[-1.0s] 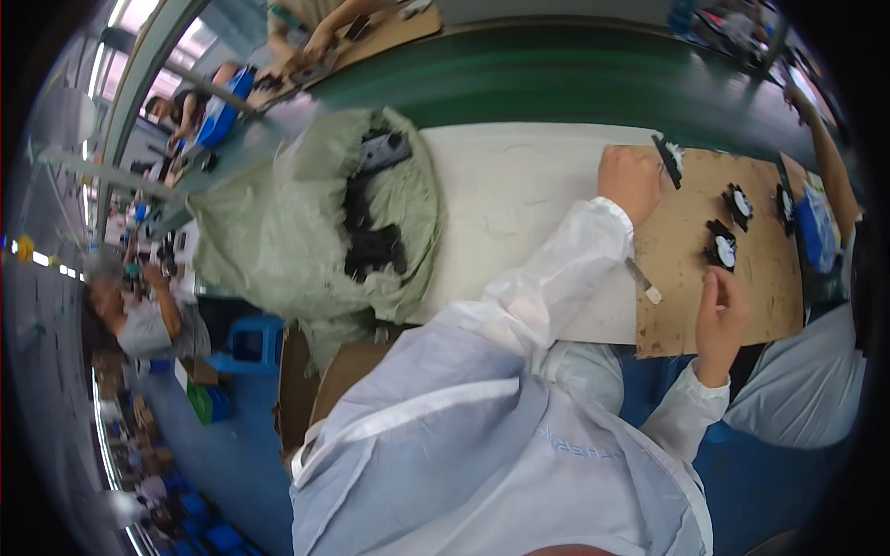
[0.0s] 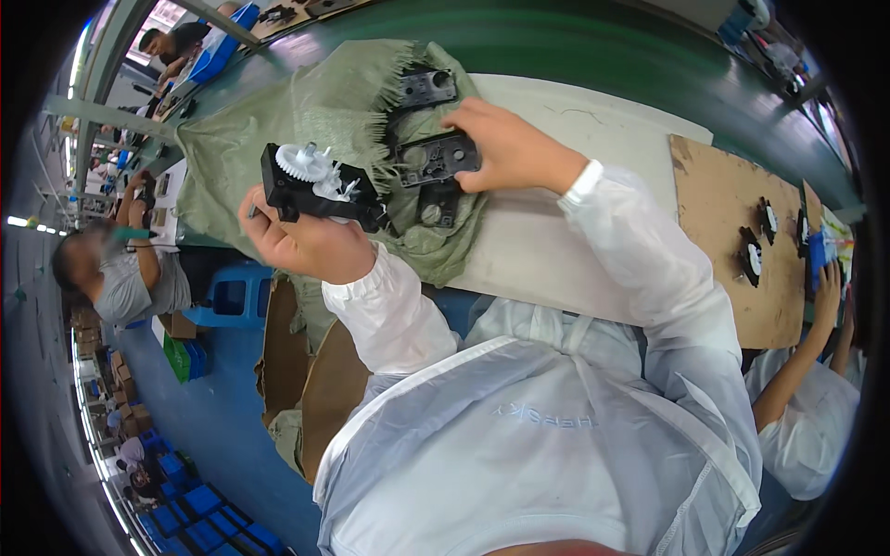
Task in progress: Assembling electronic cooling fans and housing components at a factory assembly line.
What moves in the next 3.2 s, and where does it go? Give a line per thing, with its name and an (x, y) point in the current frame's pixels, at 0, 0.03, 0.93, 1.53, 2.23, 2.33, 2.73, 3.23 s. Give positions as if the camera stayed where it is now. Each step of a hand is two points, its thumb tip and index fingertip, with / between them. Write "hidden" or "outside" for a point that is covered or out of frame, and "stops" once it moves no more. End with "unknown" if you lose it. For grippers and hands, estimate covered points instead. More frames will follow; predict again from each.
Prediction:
black housing with white gears and metal shaft: (320, 186) (329, 177) (642, 152) (644, 147) (647, 156) (649, 156) (645, 158) (648, 168)
black plastic housing cover: (438, 157) (451, 153) (698, 173) (701, 162) (692, 166) (691, 166) (685, 167) (683, 173)
left hand: (260, 194)/(270, 183) (270, 184)/(280, 174) (629, 95)/(624, 103) (631, 92)/(629, 101) (633, 102)/(631, 111) (634, 106)/(633, 114) (627, 111)/(629, 118) (630, 119)/(633, 124)
right hand: (468, 175)/(448, 129) (478, 171)/(458, 122) (701, 129)/(689, 79) (694, 119)/(682, 73) (693, 116)/(663, 88) (692, 118)/(662, 92) (683, 124)/(657, 106) (689, 135)/(663, 116)

